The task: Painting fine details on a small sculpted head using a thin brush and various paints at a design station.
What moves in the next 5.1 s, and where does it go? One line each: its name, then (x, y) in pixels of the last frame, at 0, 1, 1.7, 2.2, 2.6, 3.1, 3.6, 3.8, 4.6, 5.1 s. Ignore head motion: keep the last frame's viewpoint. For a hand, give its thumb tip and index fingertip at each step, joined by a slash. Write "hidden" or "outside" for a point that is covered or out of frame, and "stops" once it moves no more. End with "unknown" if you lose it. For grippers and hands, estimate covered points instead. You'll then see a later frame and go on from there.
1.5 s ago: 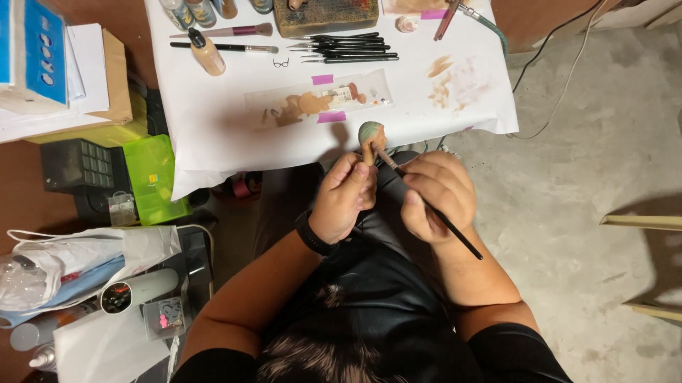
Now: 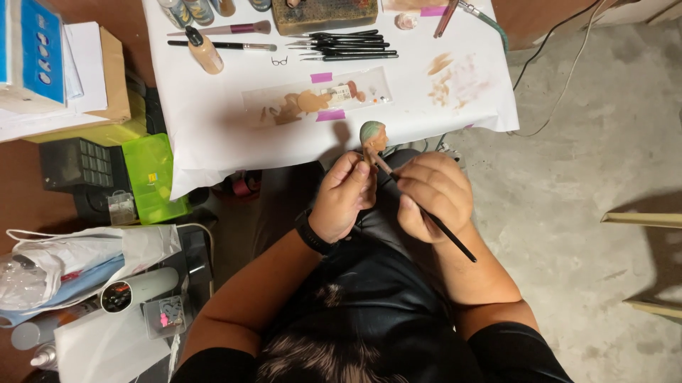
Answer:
small sculpted head with gray hair: (373, 137) (376, 138) (379, 140) (395, 157) (386, 153) (373, 137) (374, 138) (373, 138) (373, 140) (375, 150)
long black paintbrush with copper ferrule: (422, 205) (415, 206) (466, 148) (426, 146) (447, 137) (443, 205) (424, 199) (423, 199) (427, 197) (484, 197)
left hand: (365, 159)/(374, 172) (365, 160)/(374, 173) (364, 163)/(375, 176) (378, 173)/(392, 178) (375, 169)/(391, 172) (368, 156)/(384, 160) (368, 155)/(383, 159) (368, 156)/(383, 160) (368, 153)/(386, 158) (368, 165)/(390, 173)
right hand: (402, 198)/(395, 187) (399, 195)/(391, 183) (455, 151)/(440, 135) (402, 152)/(401, 137) (441, 157)/(425, 128) (414, 189)/(419, 180) (403, 184)/(400, 173) (402, 185)/(400, 175) (408, 183)/(407, 173) (464, 183)/(454, 176)

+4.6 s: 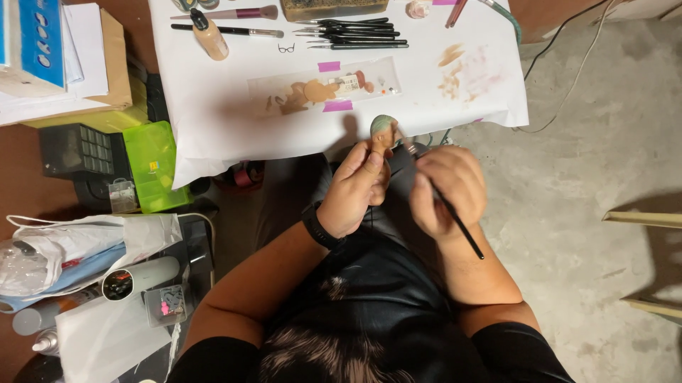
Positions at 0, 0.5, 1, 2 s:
small sculpted head with gray hair: (383, 132) (384, 142) (377, 145) (378, 147)
long black paintbrush with copper ferrule: (438, 191) (496, 193) (473, 200) (441, 214)
left hand: (377, 145)/(395, 151) (377, 157)/(398, 166) (374, 158)/(394, 164) (374, 159)/(391, 164)
right hand: (419, 177)/(418, 166) (477, 178)/(466, 171) (449, 184)/(441, 180) (417, 193)/(412, 186)

